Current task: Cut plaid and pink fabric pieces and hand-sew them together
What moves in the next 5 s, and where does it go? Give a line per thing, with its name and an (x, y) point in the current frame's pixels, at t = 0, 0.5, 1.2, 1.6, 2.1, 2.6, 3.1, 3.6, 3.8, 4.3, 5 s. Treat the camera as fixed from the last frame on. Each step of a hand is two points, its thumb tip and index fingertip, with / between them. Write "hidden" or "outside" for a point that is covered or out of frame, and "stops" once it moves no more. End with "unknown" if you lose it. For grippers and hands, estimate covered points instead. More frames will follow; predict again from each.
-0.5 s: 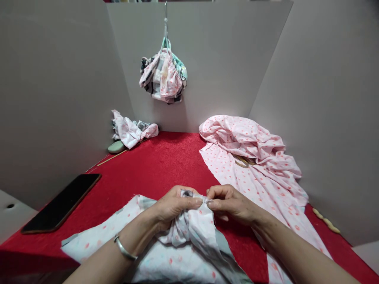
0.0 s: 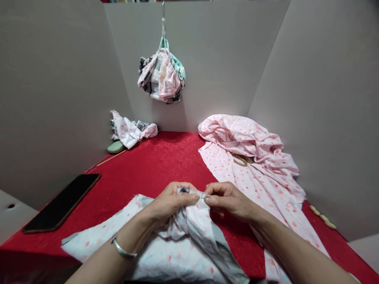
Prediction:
layered pink dotted and plaid fabric piece: (175, 245) (154, 243) (167, 247) (175, 219) (169, 222) (173, 235) (177, 233) (175, 231) stops
sewing needle with thread: (203, 196) (202, 191) (201, 184) (198, 177) (192, 173) (197, 185) (219, 158) (233, 148) (238, 147) (222, 158) (205, 174)
left hand: (201, 196)/(199, 198) outside (202, 187)/(197, 184) (195, 179)/(193, 182) (195, 176)/(187, 181) (202, 186)/(197, 194) (201, 188)/(197, 191) (197, 188)/(195, 191) (197, 188)/(195, 191) (199, 187)/(195, 190) (196, 182)/(192, 184)
right hand: (206, 199)/(207, 202) outside (201, 188)/(205, 192) (200, 183)/(197, 179) (200, 174)/(198, 171) (201, 182)/(199, 188) (220, 158)/(222, 161) (234, 149)/(236, 152) (237, 148)/(241, 152) (223, 157)/(225, 161) (203, 180)/(208, 185)

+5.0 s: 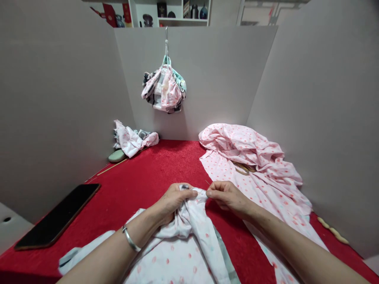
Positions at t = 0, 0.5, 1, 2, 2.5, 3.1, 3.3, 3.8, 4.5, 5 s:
sewing needle with thread: (208, 184) (205, 186) (205, 195) (202, 194) (201, 190) (206, 192) (208, 194) (209, 198) (207, 205) (205, 199)
left hand: (199, 193)/(195, 195) (199, 192)/(196, 195) (199, 192)/(196, 194) (200, 188)/(197, 191) (200, 189)/(197, 191) (202, 190)/(200, 193) (202, 193)/(199, 198) (203, 197)/(199, 201) (206, 206)/(202, 208) (200, 197)/(197, 199)
right hand: (206, 191)/(211, 196) (212, 192)/(211, 196) (211, 197)/(209, 202) (207, 196)/(200, 180) (205, 197)/(198, 194) (209, 197)/(205, 199) (211, 200)/(207, 203) (213, 204)/(207, 206) (211, 209)/(210, 209) (213, 213)/(201, 192)

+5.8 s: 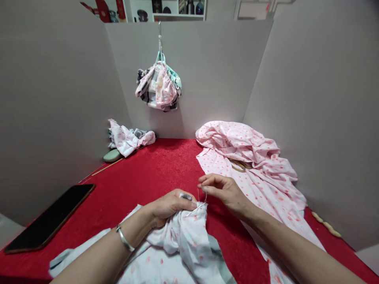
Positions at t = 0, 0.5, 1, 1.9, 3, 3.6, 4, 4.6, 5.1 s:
layered pink dotted and plaid fabric piece: (178, 249) (175, 245) (176, 246) (177, 248) (178, 249) (174, 248) (176, 259) (177, 255) (178, 252)
sewing needle with thread: (198, 193) (197, 190) (196, 195) (198, 194) (241, 154) (200, 194) (212, 196) (207, 187) (208, 194)
left hand: (199, 208)/(194, 210) (198, 196)/(192, 200) (196, 197)/(192, 198) (201, 202)/(195, 204) (200, 201)/(200, 205) (199, 195)/(196, 197) (203, 202)/(197, 204) stops
right hand: (203, 189)/(204, 188) (206, 191)/(200, 188) (201, 199)/(194, 198) (203, 191)/(201, 198) (243, 149)/(243, 156) (199, 195)/(204, 199) (209, 202)/(219, 211) (210, 193)/(211, 194) (209, 200)/(211, 206)

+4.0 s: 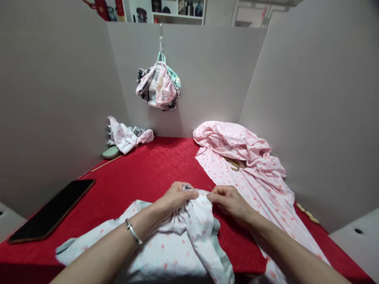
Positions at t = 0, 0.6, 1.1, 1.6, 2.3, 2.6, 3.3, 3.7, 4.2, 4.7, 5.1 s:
sewing needle with thread: (209, 189) (205, 180) (205, 187) (202, 196) (201, 197) (202, 197) (201, 192) (204, 196) (205, 198) (203, 197) (201, 195)
left hand: (201, 193)/(195, 196) (202, 193)/(198, 195) (200, 193)/(197, 195) (197, 192)/(195, 196) (199, 192)/(196, 194) (198, 192)/(198, 195) (200, 191)/(196, 192) (198, 192)/(198, 195) (201, 198)/(199, 199) (201, 201)/(199, 201) (206, 197)/(201, 201)
right hand: (207, 194)/(215, 202) (208, 186)/(208, 187) (206, 192)/(208, 198) (206, 197)/(203, 201) (205, 198)/(202, 202) (206, 199)/(200, 180) (206, 196)/(200, 197) (207, 199)/(202, 200) (209, 202)/(206, 204) (210, 208)/(202, 193) (206, 197)/(203, 199)

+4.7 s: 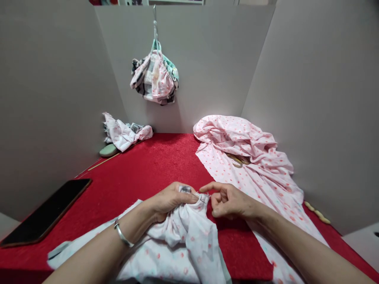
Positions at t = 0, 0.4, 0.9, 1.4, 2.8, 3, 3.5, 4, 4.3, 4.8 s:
sewing needle with thread: (203, 197) (200, 195) (215, 181) (233, 163) (208, 196) (205, 192) (203, 191) (201, 196) stops
right hand: (210, 209)/(201, 192) (205, 197)/(202, 199) (214, 179)/(217, 187) (234, 162)/(233, 168) (206, 204)/(215, 207) (209, 195)/(210, 196) (208, 195)/(210, 200) (206, 199)/(203, 202) stops

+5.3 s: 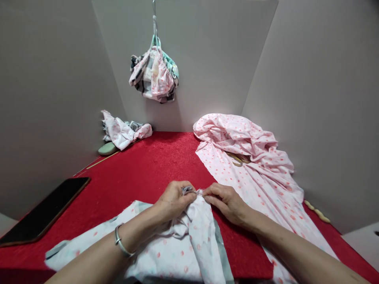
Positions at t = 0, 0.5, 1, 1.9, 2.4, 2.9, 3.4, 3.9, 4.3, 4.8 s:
sewing needle with thread: (200, 193) (200, 191) (201, 192) (201, 193) (202, 197) (201, 192) (210, 194) (227, 166) (240, 158) (245, 158)
left hand: (198, 195)/(196, 198) (196, 193)/(198, 198) (197, 198)/(199, 196) (198, 194)/(197, 197) (198, 197)/(196, 199) (203, 194)/(195, 198) (204, 202)/(198, 205) (202, 203)/(202, 207) stops
right hand: (206, 197)/(203, 201) (206, 194)/(202, 196) (208, 196)/(201, 185) (207, 197)/(203, 202) (207, 201)/(205, 204) (213, 183)/(210, 176) (213, 190)/(210, 196) (227, 166)/(228, 174) (242, 156)/(242, 163) (246, 153)/(246, 161)

